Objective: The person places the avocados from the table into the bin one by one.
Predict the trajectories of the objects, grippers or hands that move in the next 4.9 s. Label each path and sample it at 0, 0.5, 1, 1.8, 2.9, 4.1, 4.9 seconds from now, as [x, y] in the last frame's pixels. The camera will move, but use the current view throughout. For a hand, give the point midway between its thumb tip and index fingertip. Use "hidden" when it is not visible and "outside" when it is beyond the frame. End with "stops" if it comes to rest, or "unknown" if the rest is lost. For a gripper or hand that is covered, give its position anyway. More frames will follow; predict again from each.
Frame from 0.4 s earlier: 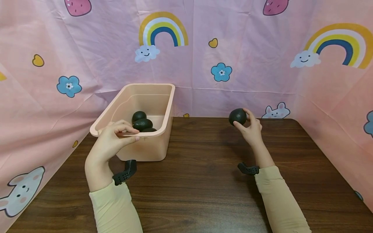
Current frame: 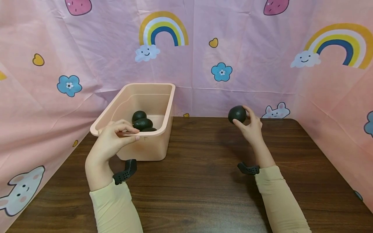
dark green avocado: [237, 115] [236, 113] [233, 110] [219, 110] [200, 111] [184, 114] [173, 114]
right hand: [232, 113] [231, 111] [229, 108] [213, 108] [195, 110] [179, 113] [167, 112]

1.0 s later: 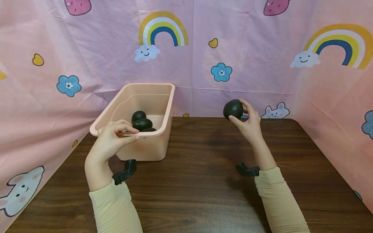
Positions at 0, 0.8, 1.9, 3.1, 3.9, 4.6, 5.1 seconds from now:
dark green avocado: [233, 110] [219, 110] [200, 112] [184, 114] [173, 114] [165, 112] [160, 111]
right hand: [228, 108] [213, 109] [194, 110] [179, 113] [167, 112] [158, 110] [154, 109]

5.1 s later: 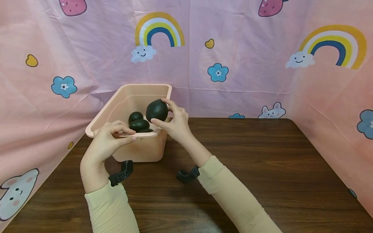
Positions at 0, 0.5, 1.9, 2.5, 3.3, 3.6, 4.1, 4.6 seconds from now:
left hand: [131, 136] [131, 135] [131, 135] [131, 135] [131, 136] [131, 136] [133, 136] [143, 125]
right hand: [150, 110] [145, 110] [145, 109] [147, 111] [152, 115] [159, 116] [174, 115] [194, 113]

